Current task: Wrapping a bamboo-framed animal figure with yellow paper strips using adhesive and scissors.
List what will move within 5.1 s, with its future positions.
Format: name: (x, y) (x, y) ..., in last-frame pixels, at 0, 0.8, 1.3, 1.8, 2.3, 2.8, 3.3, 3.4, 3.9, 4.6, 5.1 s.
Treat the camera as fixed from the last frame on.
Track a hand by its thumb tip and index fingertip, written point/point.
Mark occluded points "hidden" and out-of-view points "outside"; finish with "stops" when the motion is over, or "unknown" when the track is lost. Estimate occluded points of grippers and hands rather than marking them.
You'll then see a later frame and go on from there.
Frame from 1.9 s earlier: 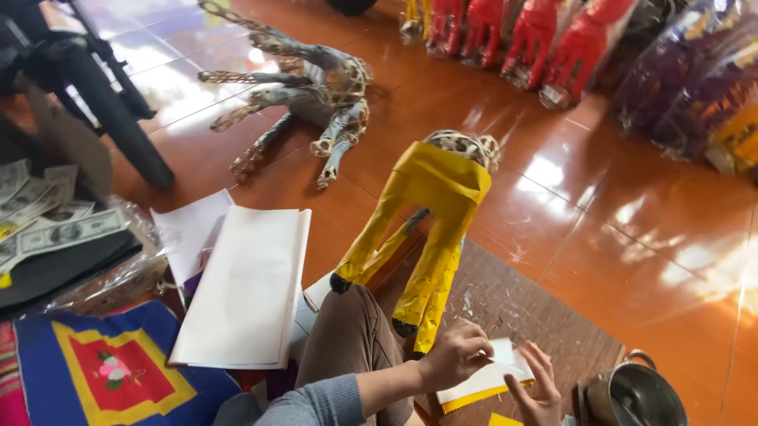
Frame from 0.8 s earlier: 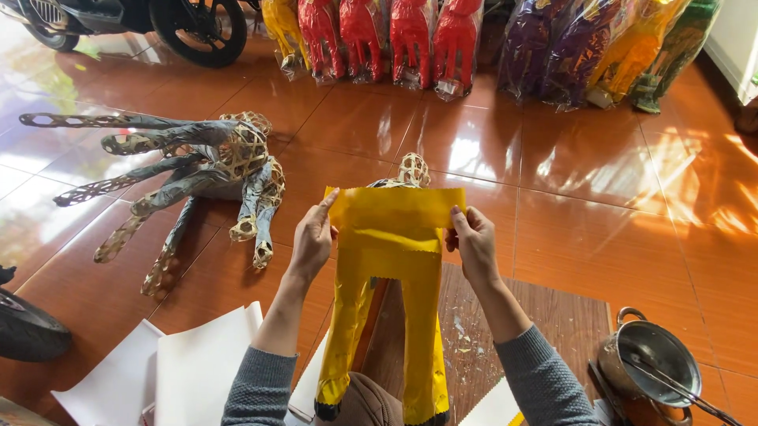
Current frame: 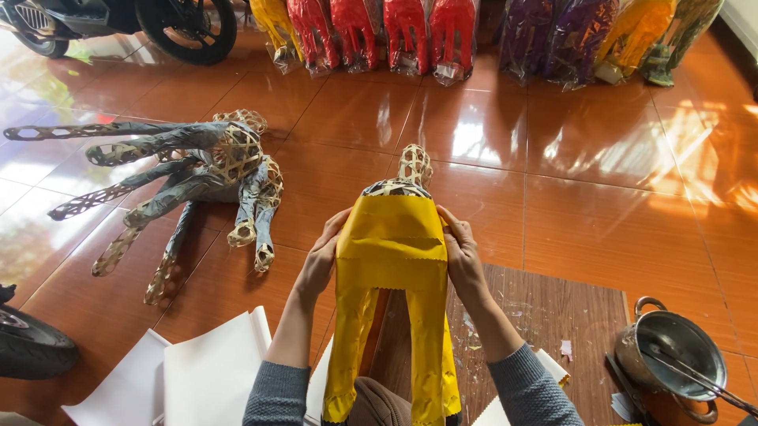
bamboo-framed animal figure with yellow legs: (392, 243) (395, 243) (398, 232) (453, 186) (469, 217) (465, 236) (466, 246) (470, 246) (467, 231) (481, 209) (492, 203)
left hand: (340, 232)/(355, 211) (349, 237)/(371, 234) (341, 332)/(349, 297) (421, 316)/(412, 280) (449, 281)/(449, 272) (407, 303)/(403, 299) (443, 313)/(436, 301) (447, 313)/(439, 301) (456, 334)/(451, 319) (500, 315)/(500, 313) (496, 383)/(482, 367)
right hand: (446, 229)/(438, 210) (445, 247)/(441, 216) (447, 359)/(429, 314) (479, 347)/(477, 298) (483, 329)/(483, 305) (490, 347)/(484, 313) (474, 335)/(500, 311) (477, 331)/(504, 311) (485, 331)/(506, 310) (527, 343)/(528, 305) (551, 390)/(543, 380)

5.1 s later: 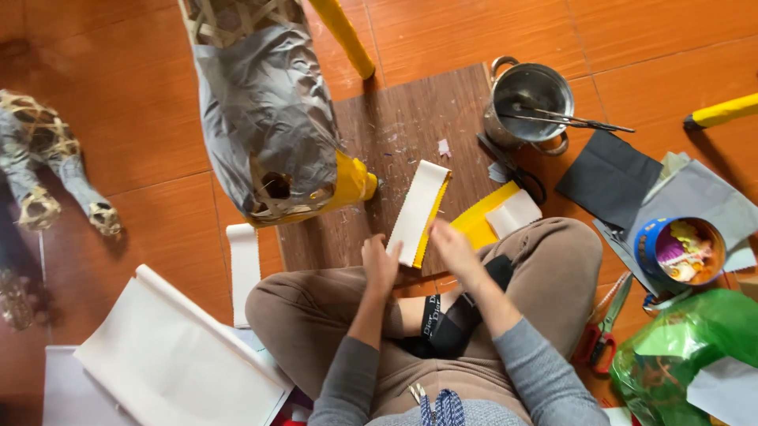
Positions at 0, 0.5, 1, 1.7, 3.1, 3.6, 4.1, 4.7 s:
yellow paper strip with white back: (417, 213) (429, 210) (435, 206) (405, 208) (416, 217) (421, 215) (424, 224) (397, 291)
glue brush stick: (559, 117) (581, 108) (564, 98) (441, 186) (435, 192) (424, 184) (534, 150) (534, 150)
left hand: (397, 243)/(382, 236) (406, 243)/(398, 244) (404, 241)/(401, 242) (398, 237)/(396, 235) (407, 246)/(418, 246) (409, 246)/(419, 246) (409, 242)/(421, 240) (380, 276)/(369, 249)
right hand: (431, 232)/(426, 223) (572, 124)/(569, 121) (571, 115)/(570, 112) (472, 202)/(467, 192) (451, 227)/(448, 208) (450, 215)/(441, 196) (491, 188)/(480, 169) (406, 261)/(400, 255)

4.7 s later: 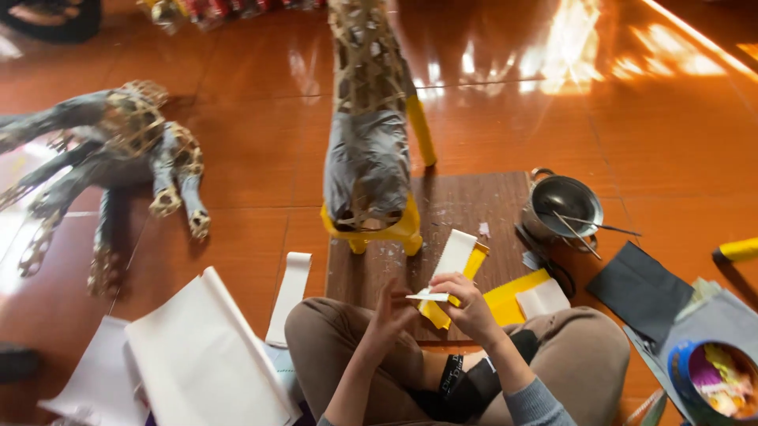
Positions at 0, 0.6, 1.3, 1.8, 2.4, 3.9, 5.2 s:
bamboo-framed animal figure with yellow legs: (370, 124) (370, 124) (370, 124) (370, 124) (369, 133) (357, 137) (357, 137)
yellow paper strip with white back: (431, 304) (369, 271) (367, 239) (364, 236) (366, 243) hidden hidden
yellow paper strip with white back: (455, 254) (455, 254) (455, 254) (455, 254) (455, 254) (455, 254) (430, 274)
glue brush stick: (576, 234) (576, 234) (576, 234) (576, 234) (576, 234) (576, 234) (526, 239)
left hand: (411, 305)/(407, 279) (302, 284)/(304, 278) (307, 209)/(317, 212) (311, 202)/(321, 207) (319, 203)/(334, 194) (419, 300)/(412, 293) (416, 294)/(417, 294)
right hand: (437, 300)/(433, 291) (428, 273)/(422, 267) (415, 214)/(408, 213) (415, 206)/(411, 208) (413, 202)/(410, 179) (463, 280)/(458, 265) (548, 279)/(540, 269)

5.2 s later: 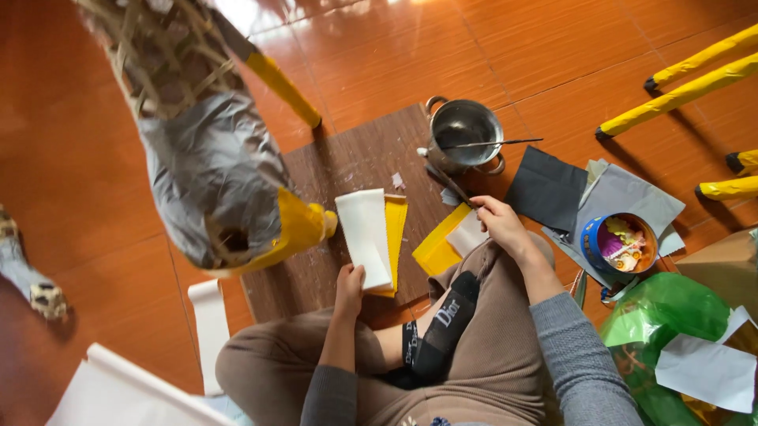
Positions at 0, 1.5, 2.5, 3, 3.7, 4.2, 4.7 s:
yellow paper strip with white back: (366, 240) (356, 233) (368, 232) (366, 237) (279, 293) (251, 311) (240, 266)
glue brush stick: (449, 180) (385, 244) (369, 208) (479, 152) (465, 178) stops
left hand: (359, 265)/(361, 263) (359, 270)/(367, 268) (365, 274)/(368, 270) (367, 281)/(365, 275) (241, 339)/(232, 339) (164, 367)/(155, 367) (150, 313)/(156, 304)
right hand: (478, 210)/(468, 202) (422, 274)/(411, 254) (402, 235)/(386, 221) (497, 181)/(491, 168) (354, 266)/(349, 263) (341, 267)/(336, 262) (315, 232)/(312, 225)

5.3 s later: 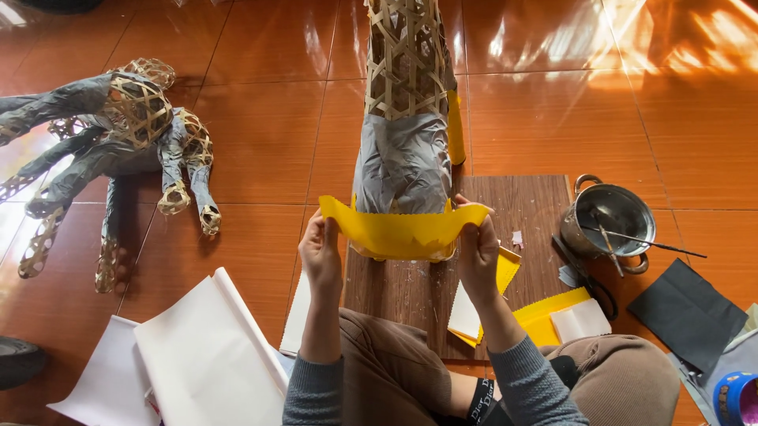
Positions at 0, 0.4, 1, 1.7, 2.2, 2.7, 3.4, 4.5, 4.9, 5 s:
bamboo-framed animal figure with yellow legs: (405, 128) (405, 128) (408, 131) (400, 140) (396, 162) (369, 171) stops
yellow paper strip with white back: (405, 232) (410, 230) (408, 239) (403, 234) (406, 229) (402, 215) stops
yellow paper strip with white back: (467, 308) (467, 308) (467, 308) (467, 308) (467, 308) (467, 308) (494, 267) (477, 271) stops
glue brush stick: (610, 248) (610, 248) (610, 248) (610, 248) (610, 248) (610, 248) (598, 235) (488, 328) (492, 354) (505, 344)
left hand: (329, 219)/(339, 217) (346, 203)/(355, 213) (352, 205)/(360, 208) (346, 223)/(347, 190) (346, 221)/(344, 192) (454, 309)/(444, 301) (460, 318)/(438, 300) (456, 311)/(463, 311) (452, 304)/(462, 307) (452, 304)/(464, 308)
right hand: (469, 223)/(457, 211) (460, 216)/(456, 221) (460, 216)/(455, 186) (442, 233)/(441, 189) (446, 235)/(448, 188) (507, 285)/(505, 283) (613, 270)/(609, 263) (510, 379)/(500, 348) (510, 404)/(503, 380) (525, 393)/(517, 372)

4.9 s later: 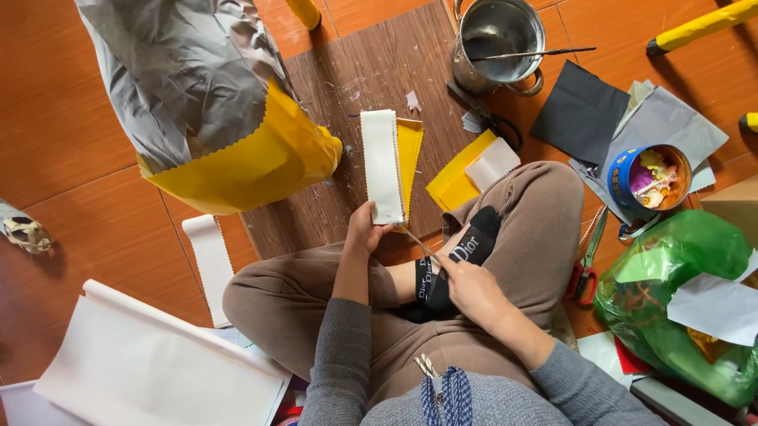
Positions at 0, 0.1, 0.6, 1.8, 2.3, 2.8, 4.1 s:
yellow paper strip with white back: (381, 167) (381, 166) (391, 176) (558, 271) (506, 284) (356, 300) (154, 261)
glue brush stick: (419, 243) (429, 227) (400, 154) (531, 88) stops
right hand: (449, 274)/(438, 255) (459, 259)/(448, 243) (416, 187)/(410, 167) (410, 222)/(410, 220) (399, 233)/(393, 225) (398, 198)/(386, 190) (347, 120)/(338, 138)

